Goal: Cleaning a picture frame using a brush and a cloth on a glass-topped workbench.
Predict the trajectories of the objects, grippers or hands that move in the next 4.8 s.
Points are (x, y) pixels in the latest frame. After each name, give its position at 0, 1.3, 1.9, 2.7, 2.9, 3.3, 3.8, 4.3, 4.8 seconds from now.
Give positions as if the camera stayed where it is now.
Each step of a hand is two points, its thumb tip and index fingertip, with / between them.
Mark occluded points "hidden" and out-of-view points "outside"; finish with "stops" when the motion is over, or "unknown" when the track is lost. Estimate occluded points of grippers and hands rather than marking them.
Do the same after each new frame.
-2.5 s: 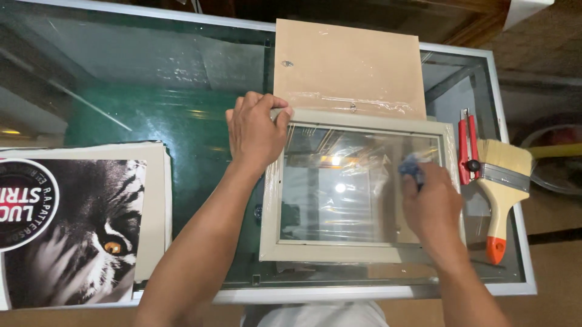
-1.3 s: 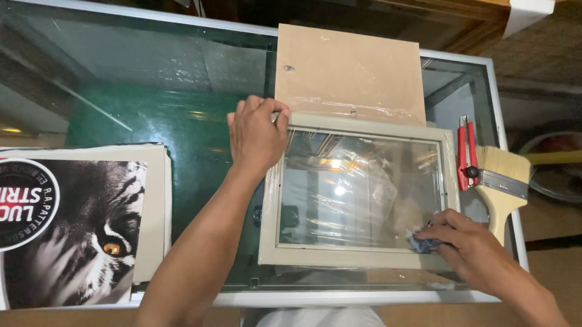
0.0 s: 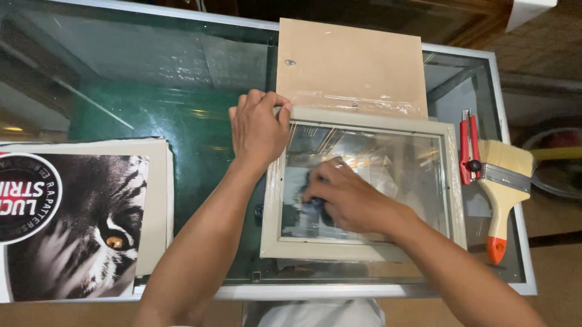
small blue cloth: (314, 200) (369, 178) (305, 151) (327, 148) (295, 136) (429, 141) (293, 127) (291, 216) (304, 128)
right hand: (324, 202)/(312, 202) (378, 189)/(370, 193) (314, 165)/(301, 157) (335, 158)/(333, 140) (301, 148)/(302, 133) (425, 154)/(436, 143) (301, 140)/(299, 129) (306, 229)/(297, 216) (312, 138)/(312, 130)

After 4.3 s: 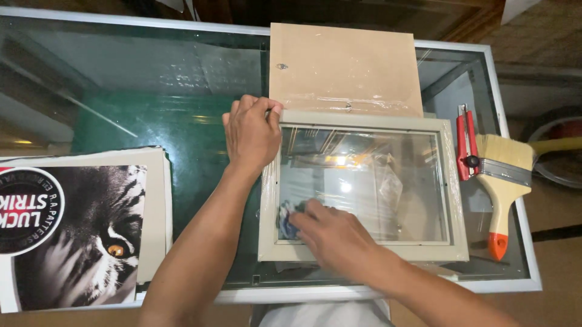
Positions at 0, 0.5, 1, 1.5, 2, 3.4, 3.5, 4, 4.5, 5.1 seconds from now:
small blue cloth: (288, 220) (299, 131) (320, 228) (328, 135) (349, 219) (385, 124) (385, 126) (388, 209) (391, 132) (385, 218)
left hand: (277, 110)/(276, 112) (280, 113)/(277, 114) (281, 111)/(279, 113) (283, 111)/(279, 113) (283, 112)/(281, 112) (292, 118)/(282, 112) (292, 117)/(281, 112) (289, 117)/(279, 112) (296, 124)/(285, 112) (296, 122)/(286, 110)
right hand: (303, 232)/(294, 220) (307, 141)/(306, 133) (332, 232)/(325, 224) (340, 143)/(334, 133) (363, 222)/(356, 213) (393, 134)/(388, 120) (392, 134)/(388, 121) (397, 220)/(390, 203) (396, 146)/(393, 128) (396, 224)/(390, 210)

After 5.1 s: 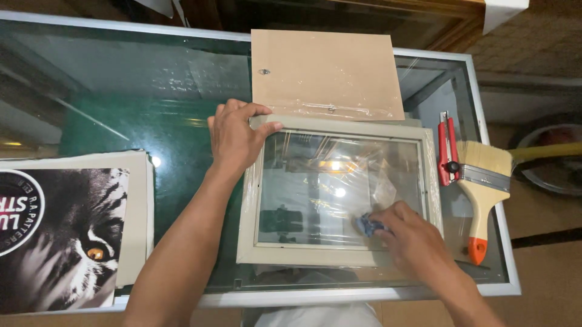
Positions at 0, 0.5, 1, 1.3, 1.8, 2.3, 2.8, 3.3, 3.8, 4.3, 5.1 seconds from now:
small blue cloth: (368, 224) (381, 155) (378, 174) (374, 171) (349, 164) (309, 238) (272, 141) (355, 146) (376, 150) (313, 172) hidden
left hand: (280, 129)/(270, 117) (278, 129)/(269, 118) (278, 130)/(270, 119) (277, 128)/(270, 119) (279, 130)/(272, 120) (275, 128)/(267, 116) (267, 121)/(268, 122) (268, 124)/(269, 121) (271, 125)/(269, 110) (299, 177)/(309, 159) (389, 164)/(390, 160)
right hand: (379, 230)/(373, 216) (389, 169)/(386, 154) (388, 184)/(383, 171) (381, 184)/(375, 168) (360, 174)/(357, 161) (326, 240)/(315, 227) (279, 151)/(281, 141) (360, 154)/(367, 147) (373, 164)/(385, 154) (342, 179)/(335, 156) (425, 132)/(409, 127)

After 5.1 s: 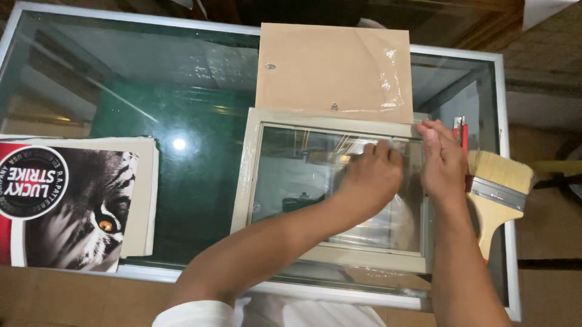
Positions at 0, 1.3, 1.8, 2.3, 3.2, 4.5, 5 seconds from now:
small blue cloth: hidden (320, 184) (361, 237) (323, 205) hidden (317, 128) (418, 143)
left hand: (386, 162)/(387, 158) (307, 196)/(321, 189) (348, 239)/(360, 235) (302, 210)/(317, 205) (314, 179)/(312, 173) (322, 146)/(320, 140) (407, 155)/(406, 155)
right hand: (430, 131)/(415, 124) (413, 146)/(412, 125) (419, 144)/(415, 124) (417, 135)/(412, 122) (421, 133)/(413, 121) (432, 127)/(414, 117) (436, 127)/(417, 117)

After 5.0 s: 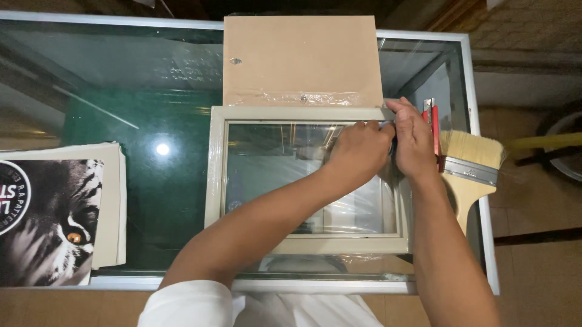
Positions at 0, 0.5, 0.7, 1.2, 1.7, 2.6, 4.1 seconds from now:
small blue cloth: (388, 129) (360, 200) (356, 134) (346, 184) (317, 223) (275, 130) (240, 196)
left hand: (379, 142)/(378, 142) (348, 191)/(351, 193) (344, 135)/(345, 136) (333, 179)/(339, 183) (300, 213)/(306, 217) (276, 145)/(275, 140) (225, 201)/(236, 193)
right hand: (402, 112)/(385, 104) (387, 117)/(382, 107) (386, 117)/(382, 107) (383, 118)/(378, 108) (382, 120)/(377, 107) (386, 118)/(377, 107) (388, 116)/(376, 109)

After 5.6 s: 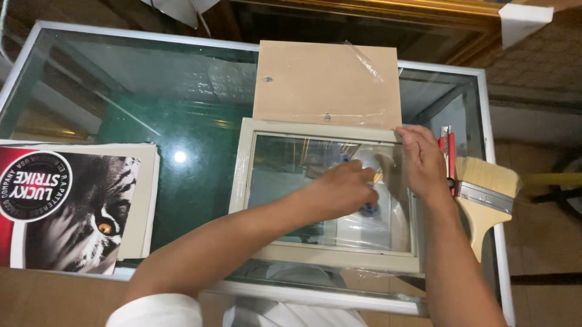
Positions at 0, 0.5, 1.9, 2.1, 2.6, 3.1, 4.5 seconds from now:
small blue cloth: (367, 202) (318, 168) (302, 172) (376, 188) (370, 184) (298, 162) (345, 163)
left hand: (365, 194)/(366, 203) (316, 194)/(318, 190) (301, 177)/(311, 188) (378, 181)/(375, 192) (364, 200)/(368, 191) (295, 163)/(304, 164) (336, 157)/(344, 156)
right hand: (407, 136)/(395, 129) (408, 136)/(396, 130) (406, 139)/(397, 131) (406, 140)/(397, 132) (408, 139)/(398, 132) (410, 140)/(397, 131) (419, 134)/(396, 132)

